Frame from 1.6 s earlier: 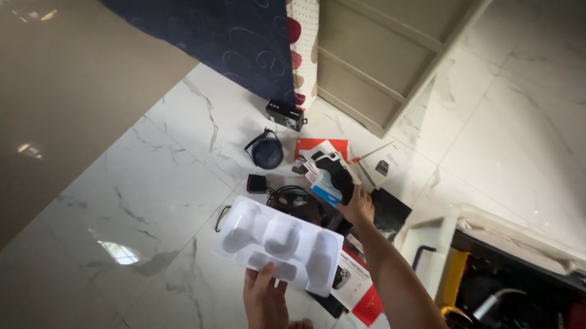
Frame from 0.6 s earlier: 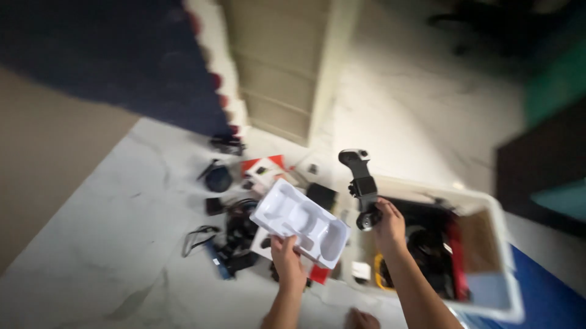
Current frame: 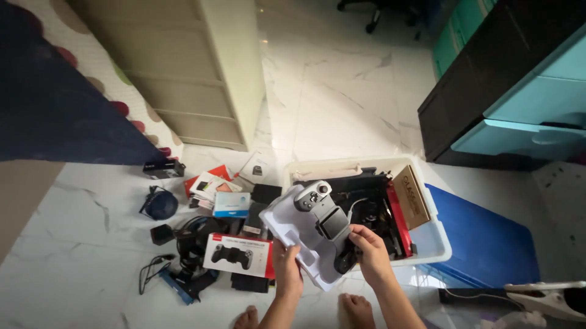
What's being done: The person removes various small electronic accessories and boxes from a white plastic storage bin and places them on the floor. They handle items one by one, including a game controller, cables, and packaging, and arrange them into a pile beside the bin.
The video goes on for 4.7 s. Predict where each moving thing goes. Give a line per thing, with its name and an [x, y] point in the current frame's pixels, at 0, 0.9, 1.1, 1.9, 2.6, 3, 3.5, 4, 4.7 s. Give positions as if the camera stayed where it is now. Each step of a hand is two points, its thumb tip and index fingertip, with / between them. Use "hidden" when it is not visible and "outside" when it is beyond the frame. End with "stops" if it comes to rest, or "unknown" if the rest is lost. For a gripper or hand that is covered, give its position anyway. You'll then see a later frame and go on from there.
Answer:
white molded plastic tray: [307, 239] [305, 229] [304, 230] [298, 227] [296, 234] [305, 237] [317, 216] [312, 222] [253, 232]
black and white game controller: [331, 224] [312, 227] [310, 227] [301, 223] [300, 231] [308, 234] [321, 215] [315, 221] [258, 230]
red and white controller box: [241, 256] [241, 256] [241, 256] [241, 256] [241, 256] [241, 256] [252, 250] [226, 247] [226, 247]
left hand: [295, 246]/[288, 230] [304, 242]/[296, 226] [302, 241]/[296, 226] [291, 241]/[283, 224] [287, 239]/[273, 215] [288, 241]/[279, 216] [254, 255]/[259, 259] [261, 232]/[275, 230] [245, 234]/[249, 226]
right hand: [353, 234]/[347, 229] [335, 234]/[336, 224] [336, 230]/[336, 216] [343, 215]/[333, 217] [321, 238]/[316, 220] [317, 245]/[311, 224] [330, 229]/[324, 210] [323, 235]/[318, 212] [290, 229]/[283, 220]

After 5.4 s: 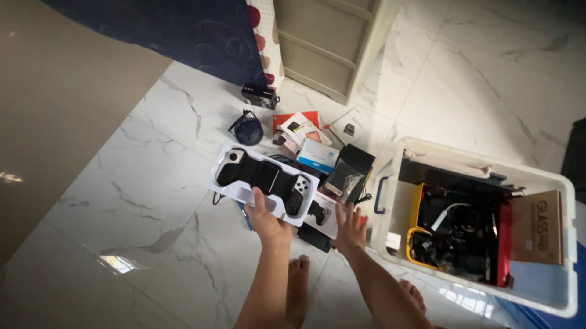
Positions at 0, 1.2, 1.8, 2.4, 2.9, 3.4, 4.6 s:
white molded plastic tray: [264, 185] [332, 183] [337, 189] [344, 186] [353, 188] [356, 188] [400, 207]
black and white game controller: [266, 178] [338, 180] [342, 186] [350, 183] [358, 185] [363, 186] [407, 205]
red and white controller box: [328, 216] [435, 202] [418, 198] [424, 185] [435, 169] [440, 169] [520, 172]
left hand: [255, 191]/[253, 188] [325, 188]/[318, 177] [329, 191]/[323, 180] [337, 186]/[333, 174] [345, 187]/[338, 177] [350, 188]/[343, 180] [394, 205]/[388, 195]
right hand: [330, 243]/[339, 203] [391, 234]/[428, 216] [386, 216]/[413, 210] [394, 203]/[400, 200] [413, 194]/[414, 196] [419, 194]/[410, 192] [527, 236]/[509, 228]

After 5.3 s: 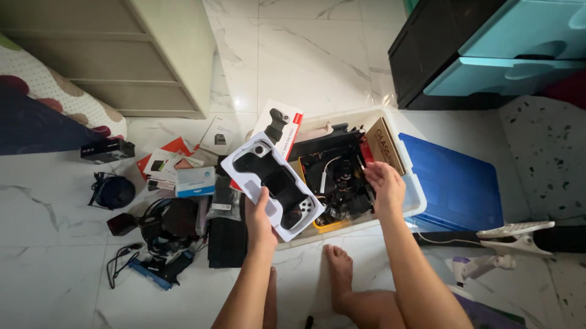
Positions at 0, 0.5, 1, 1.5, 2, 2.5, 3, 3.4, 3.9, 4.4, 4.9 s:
white molded plastic tray: [273, 186] [282, 181] [293, 181] [315, 186] [326, 175] [327, 179] [320, 182] [297, 195] [295, 193] [283, 214] [291, 212]
black and white game controller: [278, 182] [288, 178] [299, 178] [319, 185] [330, 175] [333, 178] [326, 182] [303, 194] [300, 191] [287, 210] [295, 208]
red and white controller box: [273, 139] [273, 139] [273, 139] [273, 139] [266, 147] [261, 162] [224, 219] [184, 215] [171, 212] [168, 211] [163, 208]
left hand: [264, 190]/[260, 179] [275, 184]/[272, 177] [283, 181]/[281, 176] [303, 183]/[301, 176] [262, 150]/[231, 142] [251, 164]/[247, 170] [215, 212]/[235, 204] [192, 205]/[217, 192] [190, 207]/[219, 193] [183, 209]/[212, 198] [187, 203]/[214, 195]
right hand: [385, 165]/[375, 163] [381, 165]/[377, 163] [355, 173]/[351, 167] [324, 195]/[318, 176] [334, 192]/[328, 174] [337, 194]/[330, 175] [327, 202]/[323, 182] [312, 213]/[302, 193] [308, 208]/[300, 192] [300, 223]/[286, 197] [307, 221]/[295, 201]

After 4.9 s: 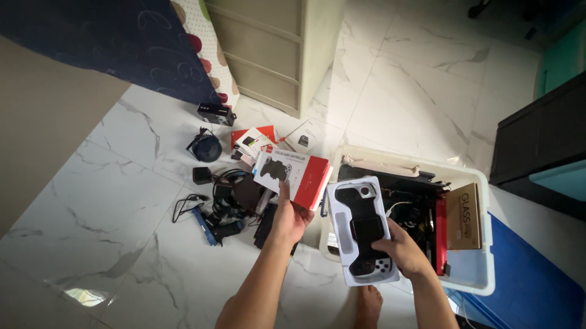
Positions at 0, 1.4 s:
white molded plastic tray: [362, 231] [359, 254]
black and white game controller: [367, 229] [364, 248]
red and white controller box: [292, 176] [317, 175]
left hand: [279, 183]/[300, 186] [296, 183]/[310, 186]
right hand: [375, 246]/[369, 223] [379, 262]/[362, 238]

